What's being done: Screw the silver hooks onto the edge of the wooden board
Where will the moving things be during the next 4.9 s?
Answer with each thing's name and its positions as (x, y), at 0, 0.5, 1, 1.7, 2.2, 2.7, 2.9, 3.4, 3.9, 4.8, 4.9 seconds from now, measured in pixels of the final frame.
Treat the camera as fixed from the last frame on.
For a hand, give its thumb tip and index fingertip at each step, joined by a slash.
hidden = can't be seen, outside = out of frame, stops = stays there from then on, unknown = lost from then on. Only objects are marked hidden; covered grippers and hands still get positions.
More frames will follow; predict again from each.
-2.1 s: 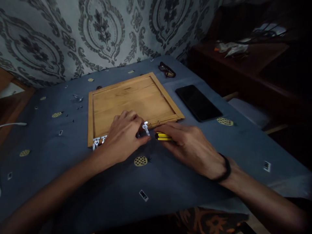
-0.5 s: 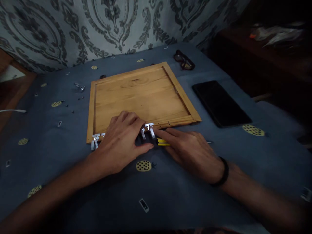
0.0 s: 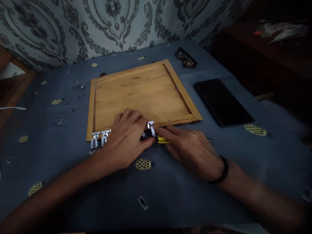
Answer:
left hand: (150, 134)/(147, 128) (150, 134)/(147, 129) (151, 135)/(148, 129) (148, 141)/(141, 131) (150, 137)/(147, 128) (151, 135)/(149, 127) (152, 136)/(149, 127) (151, 135)/(150, 129) (151, 134)/(150, 130) (150, 133)/(151, 125) (150, 133)/(151, 125)
right hand: (168, 138)/(149, 128) (167, 138)/(149, 128) (168, 138)/(149, 127) (166, 138)/(150, 128) (166, 138)/(149, 128) (171, 139)/(151, 127) (178, 137)/(158, 124) (178, 139)/(157, 127) (173, 142)/(153, 130) (175, 138)/(155, 133) (174, 139)/(155, 132)

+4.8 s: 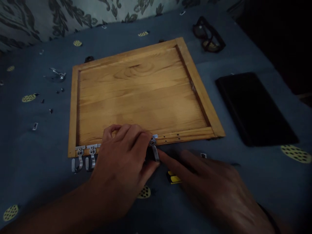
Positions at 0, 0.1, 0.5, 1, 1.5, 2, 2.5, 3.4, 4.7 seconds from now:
right hand: (185, 164)/(157, 152) (184, 167)/(157, 153) (180, 167)/(157, 152) (179, 169)/(156, 153) (177, 168)/(156, 153) (178, 167)/(157, 153) (178, 164)/(158, 147) stops

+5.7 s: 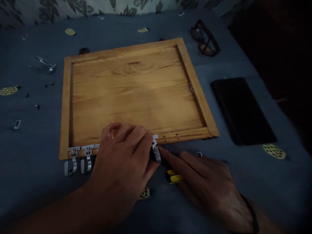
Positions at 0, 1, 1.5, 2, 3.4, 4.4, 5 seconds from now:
left hand: (152, 150)/(151, 141) (150, 150)/(151, 144) (151, 158)/(153, 142) (109, 171)/(116, 157) (151, 155)/(138, 143) (151, 156)/(143, 142) (151, 155)/(146, 143)
right hand: (177, 165)/(160, 150) (178, 164)/(159, 147) (175, 161)/(157, 147) (172, 160)/(150, 142) (169, 159)/(149, 140) stops

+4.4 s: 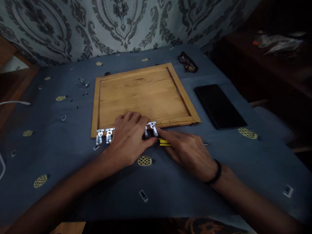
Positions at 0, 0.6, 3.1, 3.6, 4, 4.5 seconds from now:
small screw: (77, 107) (77, 107) hidden (70, 104) (86, 101) (153, 119)
left hand: (153, 136)/(147, 127) (153, 135)/(150, 128) (75, 109)/(78, 109) (67, 110)/(72, 111) (85, 104)/(86, 105) (150, 119)/(151, 120)

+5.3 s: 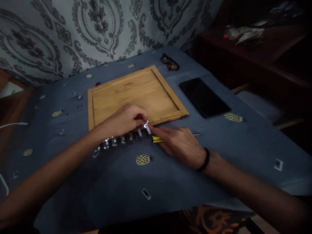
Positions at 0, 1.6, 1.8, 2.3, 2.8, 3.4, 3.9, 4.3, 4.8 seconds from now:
yellow and black screwdriver: (158, 139) (158, 139) (158, 139) (158, 139) (158, 139) (159, 138) hidden (150, 99) (149, 103)
right hand: (161, 138)/(146, 126) (160, 138)/(146, 126) (161, 138)/(147, 126) (162, 138)/(147, 126) (162, 138)/(147, 127) (163, 138)/(148, 128) (195, 53)/(182, 71) (157, 83)/(156, 97) (155, 88)/(159, 103)

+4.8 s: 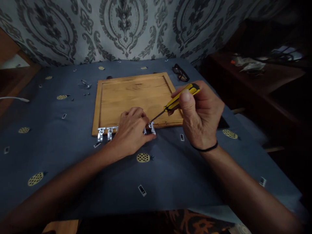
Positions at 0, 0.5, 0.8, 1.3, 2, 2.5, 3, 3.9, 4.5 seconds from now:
yellow and black screwdriver: (175, 101) (172, 103) (171, 104) (168, 104) (164, 103) (161, 103) (175, 100) (164, 105) (165, 105)
right hand: (181, 90)/(176, 104) (175, 92)/(171, 104) (174, 93)/(171, 105) (169, 93)/(169, 103) (157, 106)/(164, 103) (162, 101)/(159, 95) (170, 94)/(179, 102) (163, 100)/(165, 99) (162, 100)/(164, 97)

